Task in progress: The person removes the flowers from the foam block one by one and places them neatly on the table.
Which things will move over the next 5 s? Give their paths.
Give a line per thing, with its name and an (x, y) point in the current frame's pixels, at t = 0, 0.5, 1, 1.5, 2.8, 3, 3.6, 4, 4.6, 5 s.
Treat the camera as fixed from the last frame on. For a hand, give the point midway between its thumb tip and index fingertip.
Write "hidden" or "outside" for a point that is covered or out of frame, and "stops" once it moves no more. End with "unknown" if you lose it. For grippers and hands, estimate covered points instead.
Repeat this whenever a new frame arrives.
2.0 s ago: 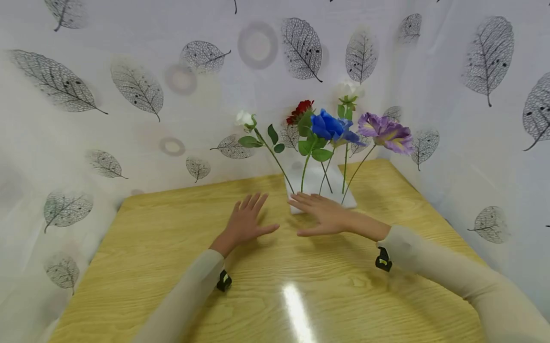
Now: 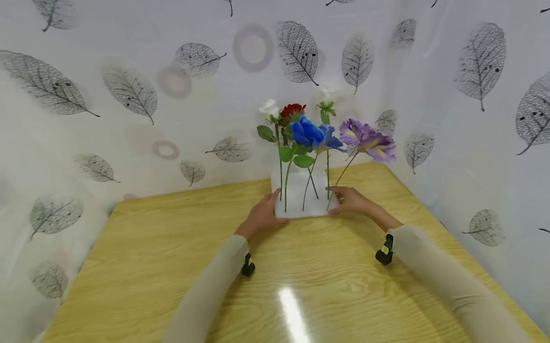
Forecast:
white foam block: (303, 192) (277, 199) (252, 206) (227, 210) (220, 212) stops
white rose with green stem: (327, 143) (327, 143) (327, 143) (327, 143) (327, 143) (327, 143) (327, 143) (219, 163) (219, 163) (229, 159)
left hand: (284, 204) (256, 212) (229, 222) (203, 229) (194, 230) stops
right hand: (327, 200) (301, 206) (276, 214) (251, 219) (245, 216) (243, 206) (236, 188) (235, 184) (234, 184) (238, 182)

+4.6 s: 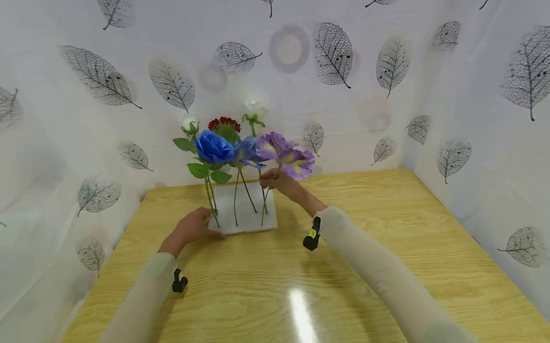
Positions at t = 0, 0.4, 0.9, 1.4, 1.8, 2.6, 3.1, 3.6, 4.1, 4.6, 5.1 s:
white rose with green stem: (257, 156) (266, 153) (278, 145) (291, 138) (301, 145) (306, 177) (304, 188) (301, 194) (301, 199) (299, 204) (297, 208)

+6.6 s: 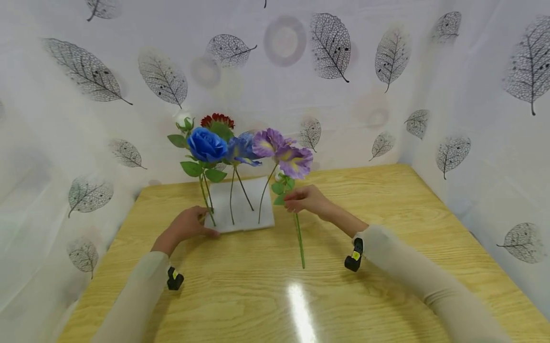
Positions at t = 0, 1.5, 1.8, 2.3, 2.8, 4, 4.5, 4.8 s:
purple iris flower: (279, 161) (277, 160) (275, 160) (274, 162) (271, 161) (267, 162) (267, 165) (262, 171)
right hand: (286, 202) (258, 214) stops

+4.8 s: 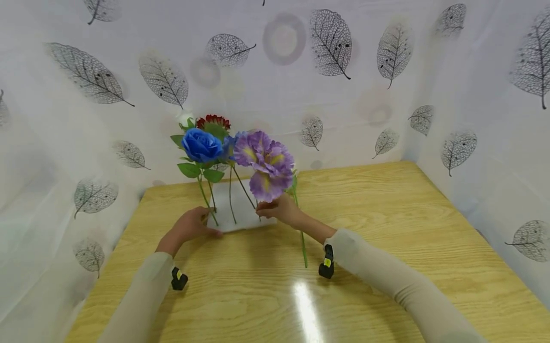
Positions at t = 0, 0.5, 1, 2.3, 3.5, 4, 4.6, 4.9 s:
purple iris flower: (263, 171) (271, 165) (243, 180) (275, 164) (267, 143) (263, 143) (268, 148) (274, 151)
right hand: (256, 211) (257, 212) (255, 212) (259, 209) (256, 202) (265, 202) (281, 202) (291, 203)

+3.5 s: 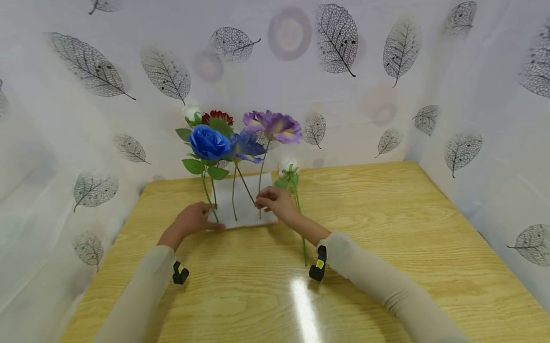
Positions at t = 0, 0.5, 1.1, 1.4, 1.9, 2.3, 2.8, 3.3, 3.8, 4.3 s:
purple iris flower: (270, 140) (266, 140) (271, 146) (277, 149) (300, 151) (313, 156) (317, 167) (312, 180) stops
right hand: (257, 199) (266, 199) (282, 200) (292, 202) (310, 205) (322, 207) (326, 212) (322, 218) (319, 219) (315, 220)

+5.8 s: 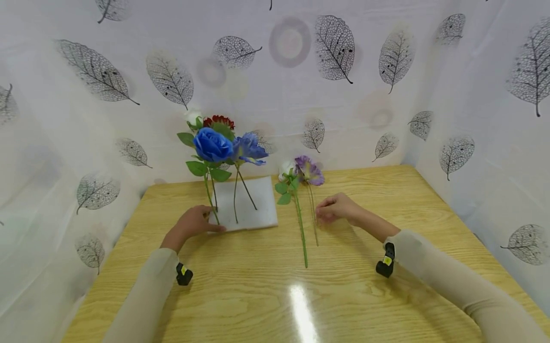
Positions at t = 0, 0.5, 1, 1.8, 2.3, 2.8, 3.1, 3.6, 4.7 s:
right hand: (316, 212) (302, 202) (270, 201) (238, 211) (234, 213) (233, 213) (233, 213) (232, 212) (242, 209)

